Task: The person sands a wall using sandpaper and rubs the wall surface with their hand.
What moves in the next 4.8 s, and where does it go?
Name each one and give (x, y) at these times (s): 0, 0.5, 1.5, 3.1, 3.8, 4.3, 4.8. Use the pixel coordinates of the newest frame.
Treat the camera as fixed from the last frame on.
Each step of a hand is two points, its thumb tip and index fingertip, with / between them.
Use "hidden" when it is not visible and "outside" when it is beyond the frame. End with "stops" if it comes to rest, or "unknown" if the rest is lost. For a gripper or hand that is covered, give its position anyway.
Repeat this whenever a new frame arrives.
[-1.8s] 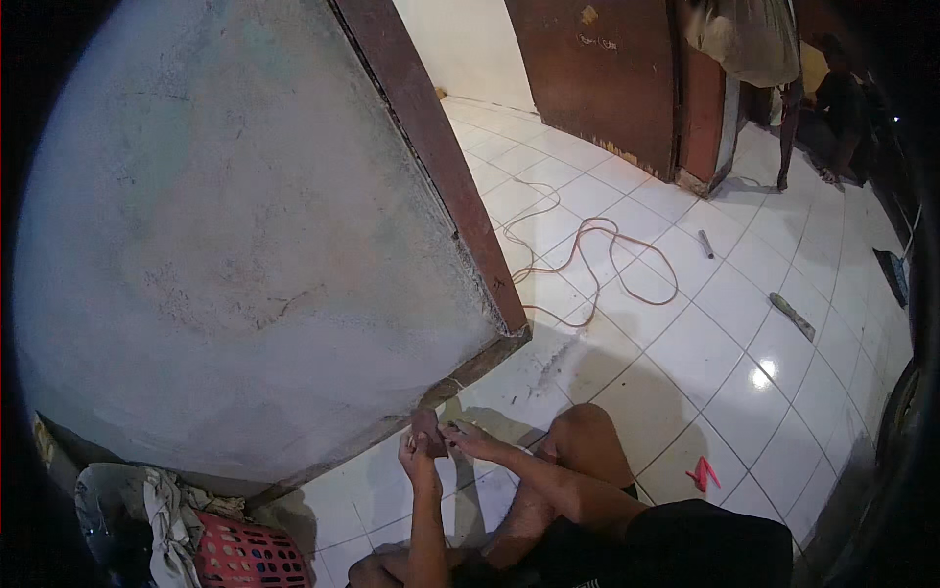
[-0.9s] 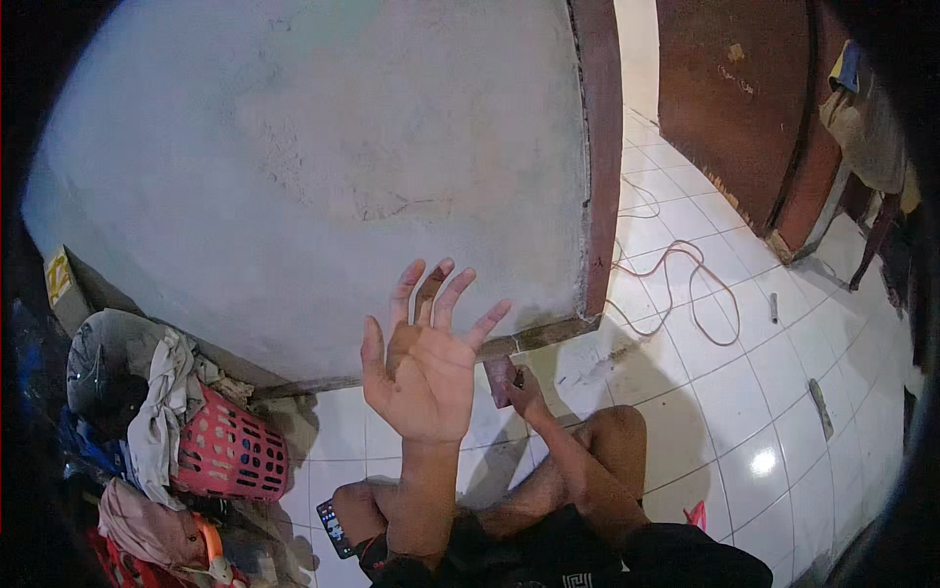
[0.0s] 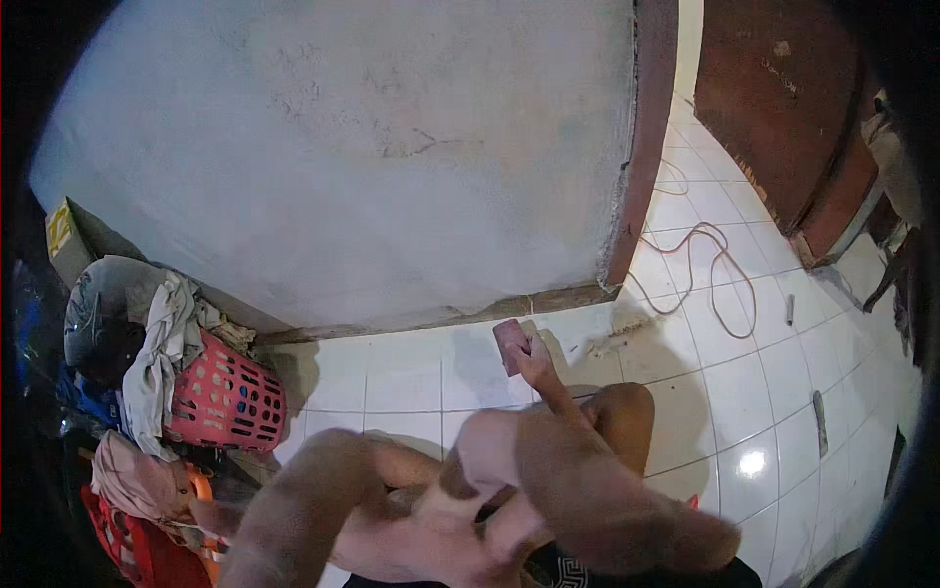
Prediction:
folded reddish-brown sandpaper: (511, 345) (506, 355) (533, 356) (305, 108) (307, 73) (321, 109) (314, 100)
left hand: (256, 495)/(303, 400) (438, 517)/(450, 520) (481, 409)/(492, 412) (497, 413)/(487, 415) (493, 417)/(485, 412) stops
right hand: (508, 348)/(516, 338) (504, 355)/(516, 351) (535, 355)/(526, 337) (295, 117)/(261, 97) (300, 91)/(266, 66) (312, 138)/(288, 114) (302, 121)/(280, 104)

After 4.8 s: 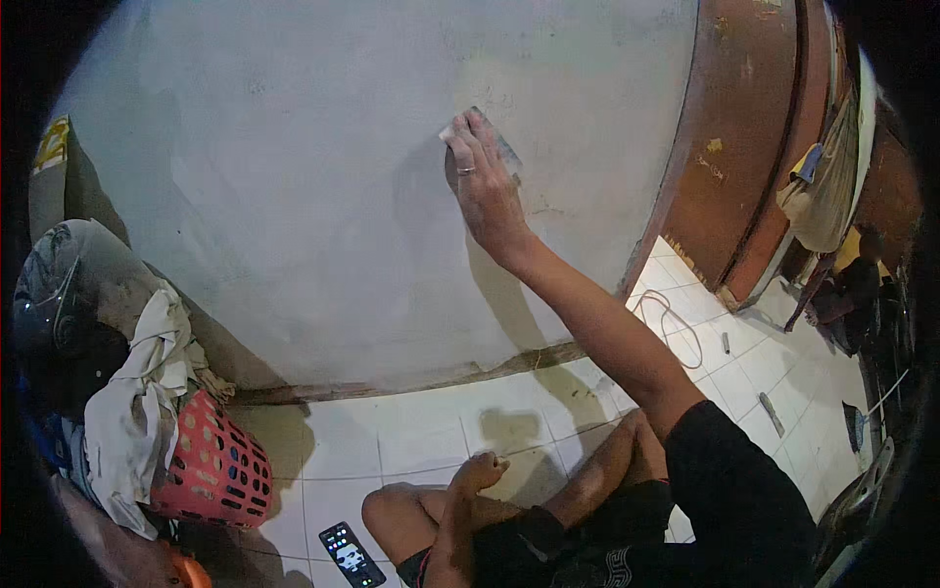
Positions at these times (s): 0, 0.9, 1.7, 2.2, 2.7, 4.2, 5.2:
folded reddish-brown sandpaper: (488, 143) hidden hidden hidden (557, 415) (542, 427) (519, 227)
left hand: (509, 464)/(494, 466) (508, 456)/(492, 458) (512, 455)/(498, 454) (511, 454)/(498, 456) (514, 445)/(506, 444) (510, 436)/(503, 434) (506, 433)/(501, 435)
right hand: (459, 155)/(453, 130) (560, 332)/(545, 305) (578, 398)/(573, 378) (579, 391)/(575, 376) (560, 409)/(560, 397) (540, 443)/(536, 432) (508, 242)/(507, 218)

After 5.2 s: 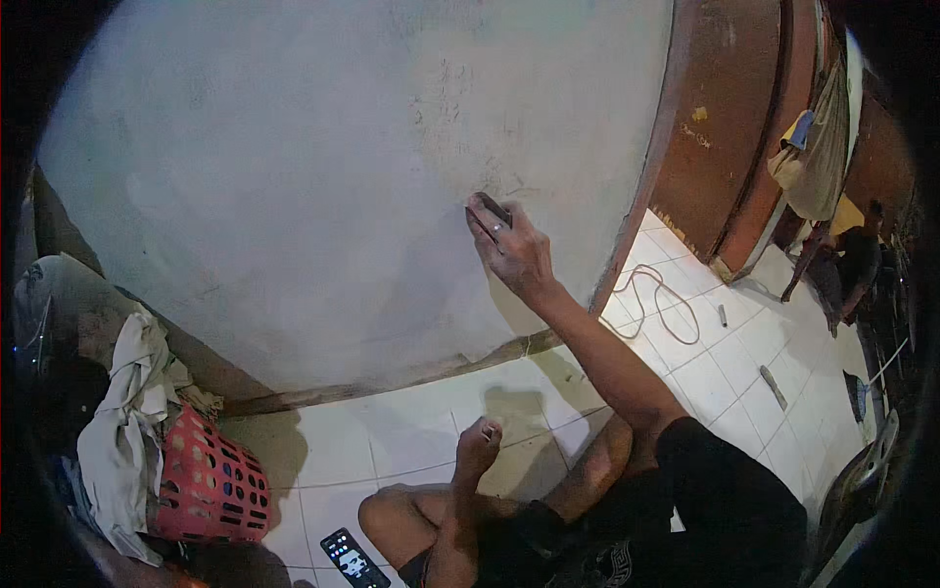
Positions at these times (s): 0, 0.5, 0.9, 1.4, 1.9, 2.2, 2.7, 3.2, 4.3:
right hand: (483, 227)/(479, 201) (496, 225)/(480, 198) (505, 231)/(483, 201) (502, 231)/(481, 201) (496, 230)/(472, 200) (494, 229)/(474, 199) (485, 227)/(469, 200) (473, 230)/(465, 203) (467, 234)/(462, 205)

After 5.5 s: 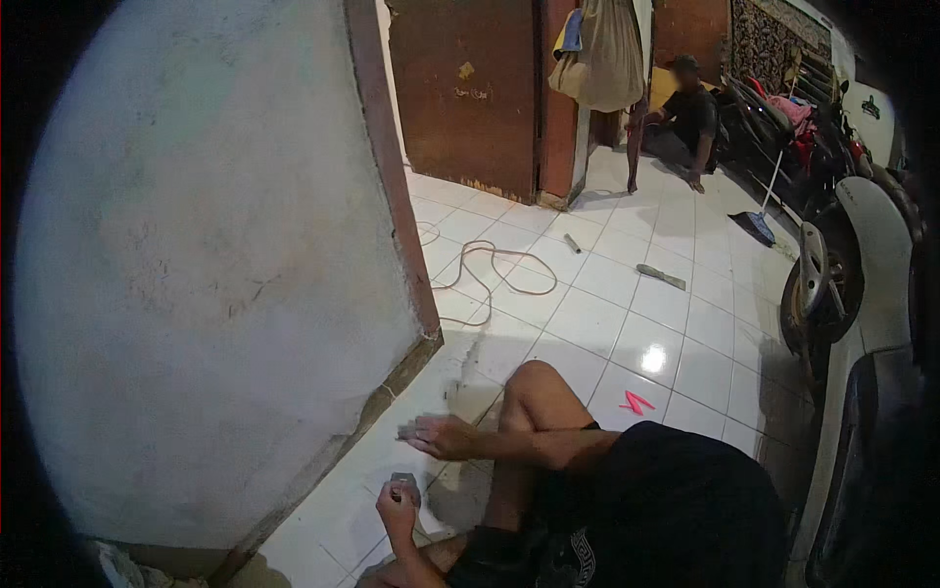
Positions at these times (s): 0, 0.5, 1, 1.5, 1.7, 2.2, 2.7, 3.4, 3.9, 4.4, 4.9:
folded reddish-brown sandpaper: (413, 432) (408, 444) (407, 447) (402, 454) (406, 456) (412, 437) (418, 444) (405, 469) (416, 451) (424, 442) (342, 271)
left hand: (405, 484)/(403, 487) (394, 495)/(398, 501) (424, 443)/(413, 447) (402, 448)/(398, 456) (396, 456)/(399, 463) (420, 443)/(417, 441) (411, 448)/(411, 448) (376, 480)/(393, 455) (393, 463)/(403, 443) (381, 489)/(399, 476) (386, 470)/(402, 468)
right hand: (415, 449)/(403, 435) (410, 472)/(401, 432) (407, 460)/(397, 436) (411, 461)/(397, 442) (409, 464)/(395, 451) (417, 445)/(410, 434) (422, 459)/(409, 436) (416, 471)/(410, 458) (414, 458)/(410, 449) (422, 451)/(412, 439) (343, 285)/(346, 244)

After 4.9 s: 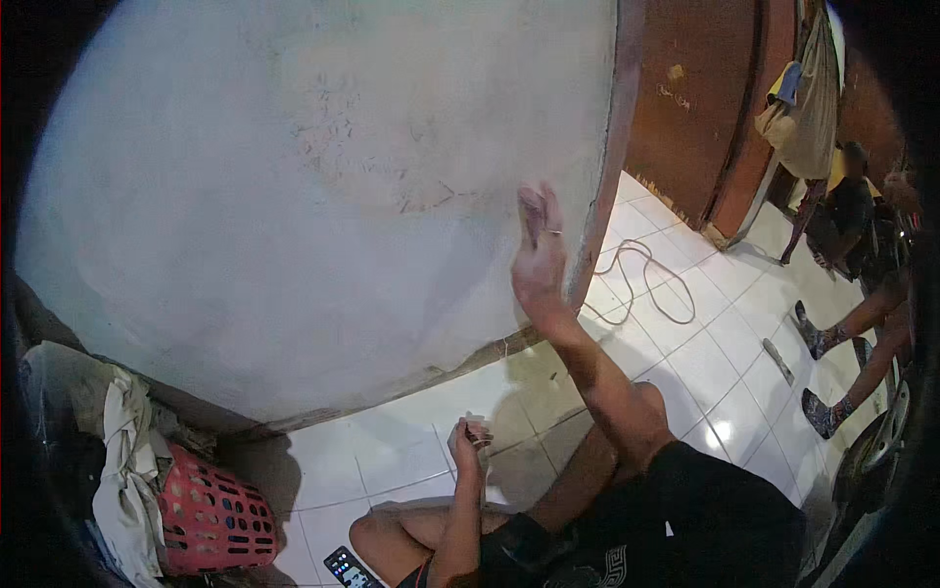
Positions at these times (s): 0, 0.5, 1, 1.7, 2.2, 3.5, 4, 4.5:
folded reddish-brown sandpaper: (530, 218) (498, 207) (497, 230) (517, 318) (542, 372) (532, 374) (527, 374) (523, 379)
left hand: (461, 419)/(477, 423) (457, 415)/(470, 422) (448, 414)/(463, 419) (440, 413)/(459, 415) (461, 409)/(469, 403) (628, 418)/(627, 417) (628, 424)/(627, 419) (609, 456)/(609, 446)
right hand: (526, 232)/(546, 194) (503, 233)/(507, 195) (498, 257)/(486, 211) (513, 334)/(504, 306) (536, 386)/(535, 364) (525, 392)/(525, 372) stops

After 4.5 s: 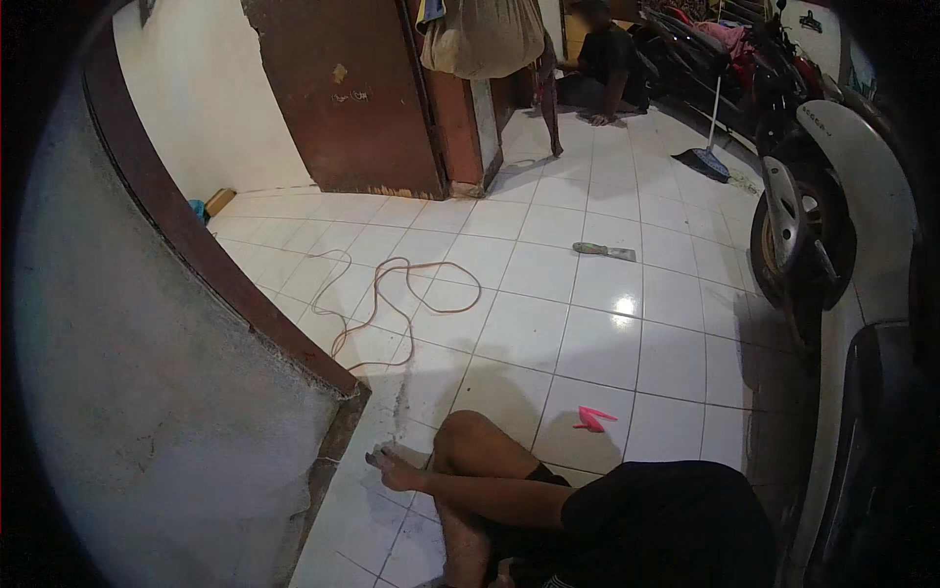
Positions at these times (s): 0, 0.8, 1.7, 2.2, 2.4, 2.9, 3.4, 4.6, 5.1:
folded reddish-brown sandpaper: (378, 459) (386, 461) (388, 463) (395, 461) (388, 460) (227, 410) (207, 414) (207, 421) (217, 429)
left hand: (473, 493)/(468, 483) (470, 494)/(472, 480) (539, 551)/(539, 541) (473, 537)/(487, 530) (455, 558)/(479, 543) (389, 542)/(411, 522) (387, 521)/(404, 507) (390, 515)/(401, 505) (394, 509)/(402, 501)
right hand: (384, 474)/(366, 453) (393, 478)/(380, 465) (397, 469)/(377, 455) (400, 466)/(385, 455) (392, 464)/(380, 452) (236, 422)/(218, 393) (230, 431)/(187, 418) (230, 436)/(186, 419) (240, 442)/(193, 423)

